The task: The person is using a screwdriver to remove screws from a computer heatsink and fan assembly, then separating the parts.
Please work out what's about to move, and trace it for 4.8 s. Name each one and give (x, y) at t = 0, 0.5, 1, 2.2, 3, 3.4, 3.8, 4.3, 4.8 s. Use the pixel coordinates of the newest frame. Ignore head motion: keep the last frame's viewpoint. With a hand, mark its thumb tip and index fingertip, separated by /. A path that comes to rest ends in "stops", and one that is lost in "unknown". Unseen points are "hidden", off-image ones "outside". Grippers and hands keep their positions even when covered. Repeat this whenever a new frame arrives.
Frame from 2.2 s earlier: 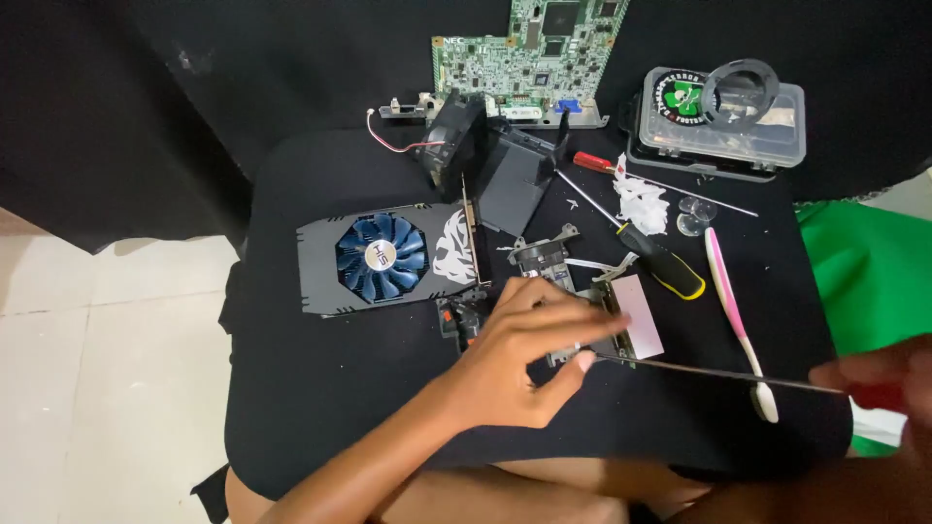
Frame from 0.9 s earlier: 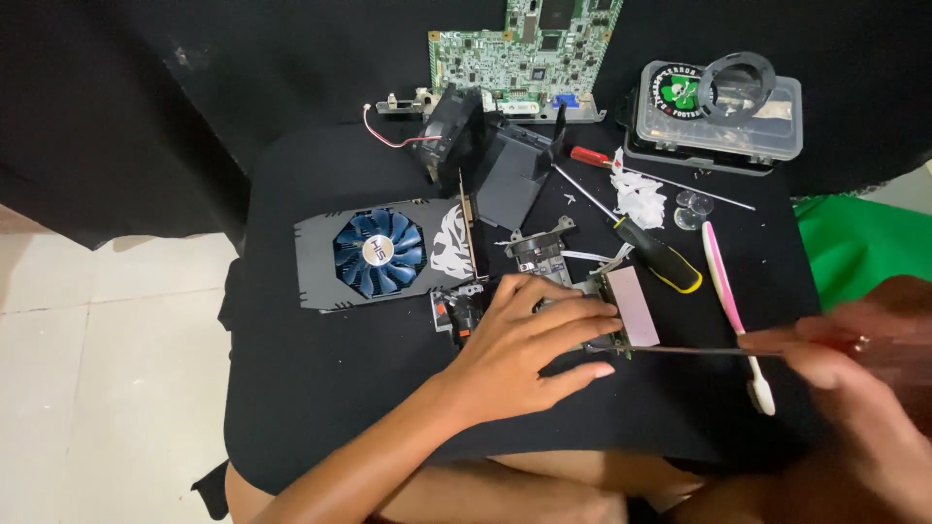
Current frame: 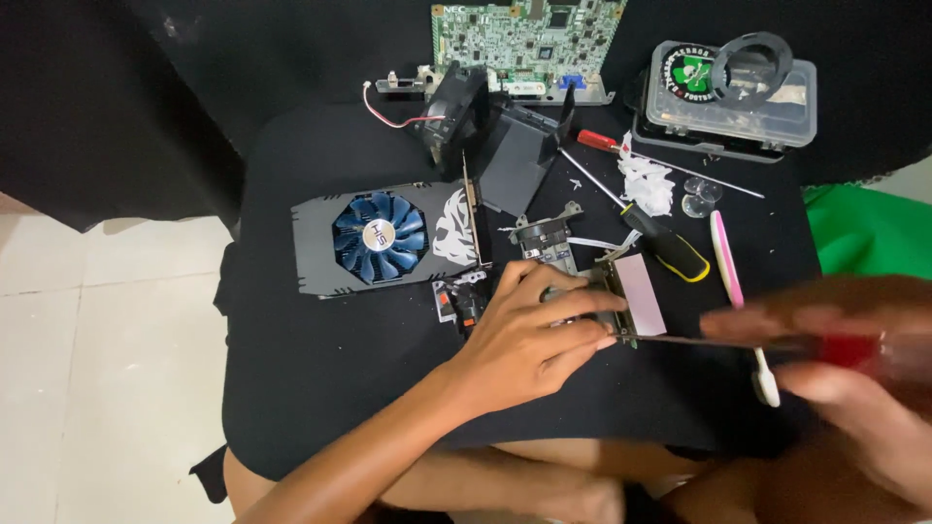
long screwdriver with red and clear handle: (779, 345) (803, 343) (792, 351) (720, 375) (754, 379) (776, 352) (861, 163) (679, 268) (746, 270)
metal projector lens assembly with heatsink: (582, 281) (578, 281) (575, 283) (579, 284) (579, 285) (578, 287) (584, 288) (536, 251) (596, 190)
left hand: (612, 335)/(599, 345) (600, 341)/(609, 338) (602, 355)/(607, 302) (592, 337)/(606, 342) (601, 342)/(618, 339) (598, 351)/(616, 298) (584, 343)/(590, 295) (552, 292)/(565, 292) (406, 141)/(482, 141)
right hand: (784, 378)/(730, 336) (843, 313)/(822, 322) (857, 338)/(864, 323) (864, 437)/(743, 400) (888, 462)/(823, 419) (896, 345)/(802, 332) (823, 191)/(794, 198) (604, 321)/(656, 287) (663, 239)/(703, 187)

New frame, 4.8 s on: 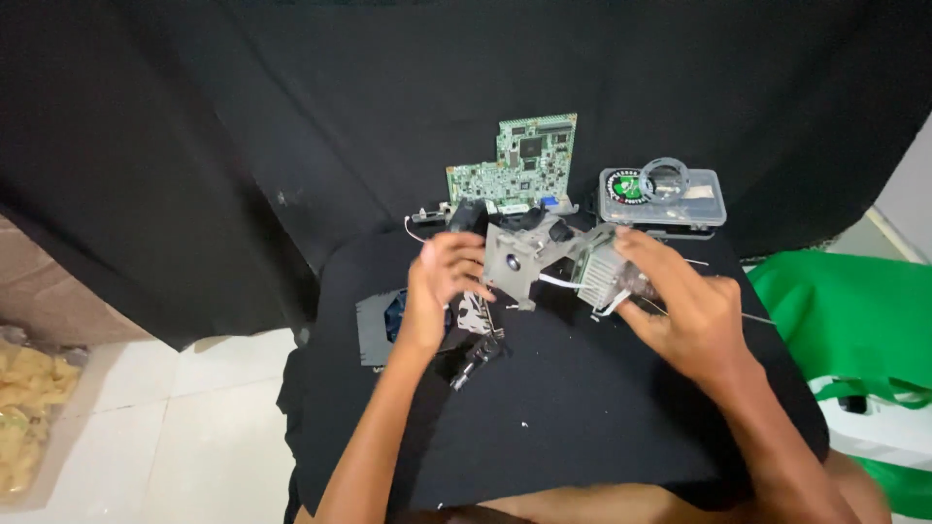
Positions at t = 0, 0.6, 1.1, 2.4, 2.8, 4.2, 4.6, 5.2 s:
long screwdriver with red and clear handle: (655, 295) (653, 292) (656, 299) (724, 262) (700, 273) (699, 275) (709, 287) (656, 302)
metal projector lens assembly with heatsink: (553, 259) (542, 252) (581, 267) (581, 320) (576, 323) (557, 317) stops
left hand: (434, 243)/(481, 240) (519, 286)/(514, 236) (573, 337)/(549, 267) (574, 357)/(558, 317) (568, 349)/(551, 317) unknown
right hand: (603, 285)/(612, 248) (609, 291)/(621, 231) (617, 291)/(653, 227) (679, 249)/(698, 256) (657, 263)/(687, 282) (599, 267)/(596, 255) (618, 259)/(618, 234) (643, 301)/(639, 303)

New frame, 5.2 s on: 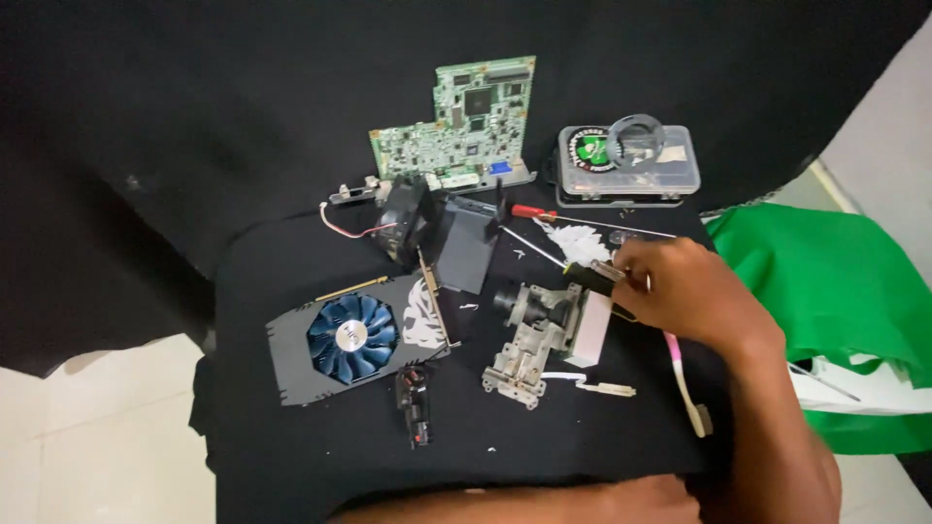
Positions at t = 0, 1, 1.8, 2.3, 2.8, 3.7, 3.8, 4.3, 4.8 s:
long screwdriver with red and clear handle: (641, 288) (658, 310) stops
small round glass lens: hidden (642, 234) (636, 216) (554, 298) hidden hidden hidden hidden hidden
small round glass lens: (619, 237) (619, 237) (619, 237) (620, 238) (622, 240) (596, 273) (573, 291) (553, 315) (564, 313)
left hand: outside (667, 521)/outside (671, 523)/outside outside outside outside/(655, 523) (686, 520)/outside (699, 484)/(679, 507) outside
right hand: (628, 289)/(623, 290) (646, 242)/(639, 237) (637, 226)/(632, 214) (570, 311)/(556, 313) (642, 242)/(631, 234) (587, 280)/(575, 269) (574, 300)/(561, 290) (566, 323)/(550, 326) (582, 327)/(564, 330)

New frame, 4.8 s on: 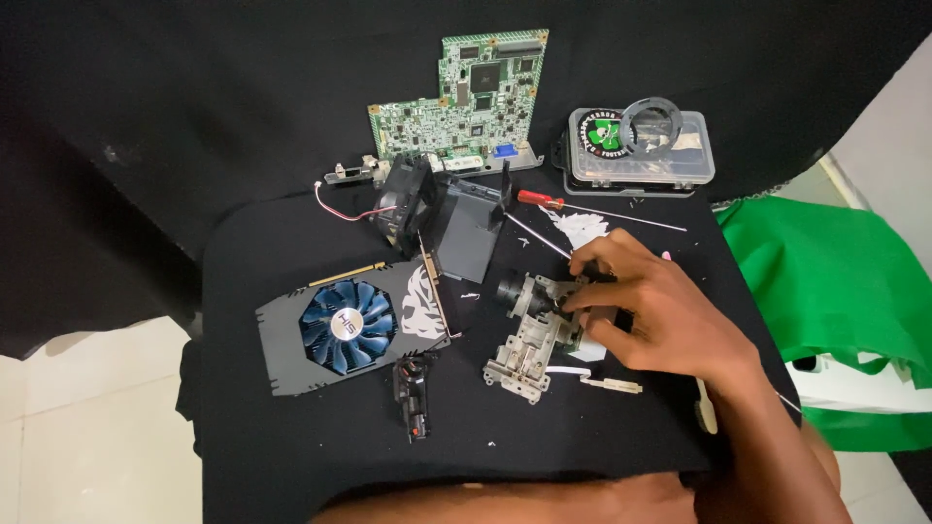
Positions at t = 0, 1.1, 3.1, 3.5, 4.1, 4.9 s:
thick round glass lens: hidden (632, 237) (558, 298) (552, 301) (554, 306) (553, 298)
left hand: (677, 523)/outside (672, 518)/(645, 522) (632, 480)/(626, 492) outside outside/(687, 513) outside
right hand: (585, 318)/(565, 320) (630, 241)/(632, 241) (565, 312)/(556, 305) (560, 310)/(554, 310) (561, 317)/(551, 313) (564, 307)/(549, 289)

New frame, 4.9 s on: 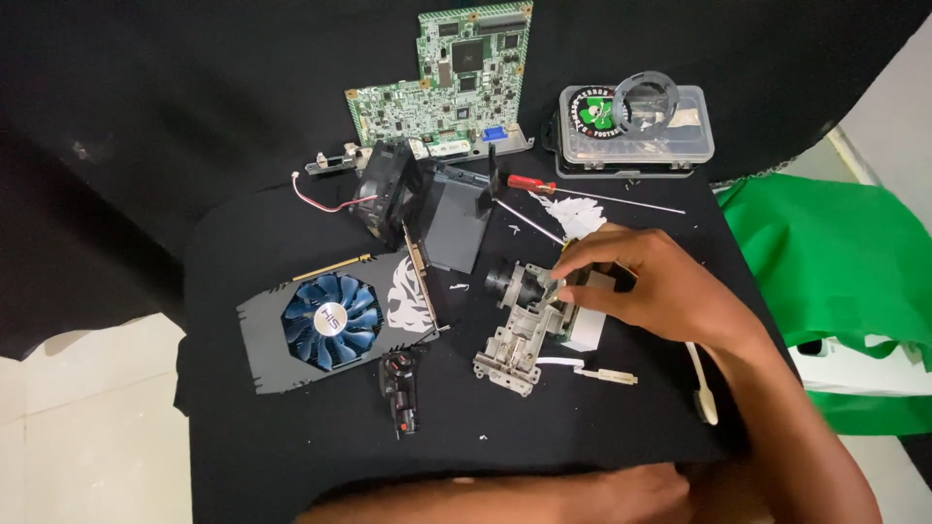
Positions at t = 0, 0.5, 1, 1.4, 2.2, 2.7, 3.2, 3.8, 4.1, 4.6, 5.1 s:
metal projector lens assembly with heatsink: (533, 320) (550, 294) (539, 307) (562, 312) (565, 227) (552, 259) (529, 263) stops
thick round glass lens: (550, 290) (555, 283) (548, 277) (543, 274) (519, 217) (516, 255) (518, 253) (519, 250) (517, 251) (517, 250) hidden
left hand: (685, 518)/(664, 515) (605, 384)/(590, 363) (479, 303)/(523, 261) (515, 326)/(528, 245) (540, 238)/(518, 186) (503, 238)/(532, 235) (496, 238)/(537, 247) (483, 237)/(524, 223) (483, 237)/(525, 221) (485, 232)/(543, 231) (511, 240)/(515, 234)
right hand: (561, 299)/(546, 280) (588, 282)/(581, 251) (585, 342)/(566, 244) (605, 312)/(562, 236) (617, 247)/(587, 195) (603, 243)/(580, 211) (519, 259)/(511, 247) (529, 249)/(527, 253) (528, 248)/(526, 251) (528, 246)/(526, 254) (530, 256)/(520, 256)

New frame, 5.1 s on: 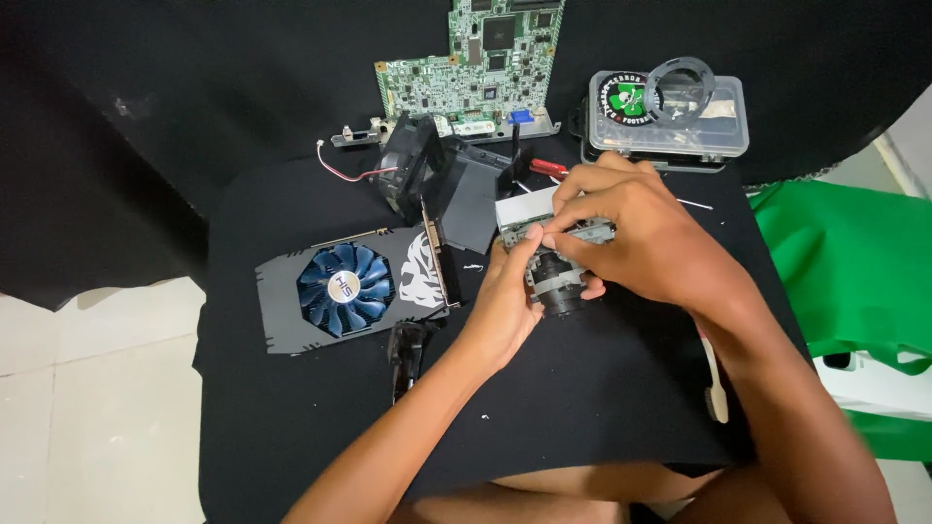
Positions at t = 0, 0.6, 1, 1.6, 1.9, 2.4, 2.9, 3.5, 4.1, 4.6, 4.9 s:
metal projector lens assembly with heatsink: (553, 255) (554, 255) (553, 250) (554, 249) (555, 249) (575, 257) (575, 293) (577, 298) (579, 312) stops
small black plastic part with orange tabs: (406, 357) (406, 357) (406, 357) (406, 357) (406, 357) (406, 357) (406, 357) (406, 357) (396, 370) (475, 274) (527, 222)
thick round glass lens: hidden hidden hidden hidden (546, 247) hidden hidden hidden (542, 289) stops
left hand: (534, 228)/(539, 224) (537, 227)/(543, 225) (536, 226)/(542, 222) (533, 227)/(544, 225) (532, 221)/(559, 230) (541, 220)/(557, 226) (544, 254)/(519, 264) (544, 280)/(503, 284) (406, 382)/(371, 371) (468, 268)/(474, 259) (522, 231)/(534, 235)
right hand: (553, 245)/(542, 244) (552, 245)/(548, 248) (557, 237)/(549, 237) (554, 236)/(550, 231) (561, 241)/(555, 234) (582, 218)/(568, 163) (567, 228)/(562, 238) (563, 236)/(557, 242) (552, 229)/(568, 212) (570, 224)/(524, 232) (568, 246)/(539, 196)

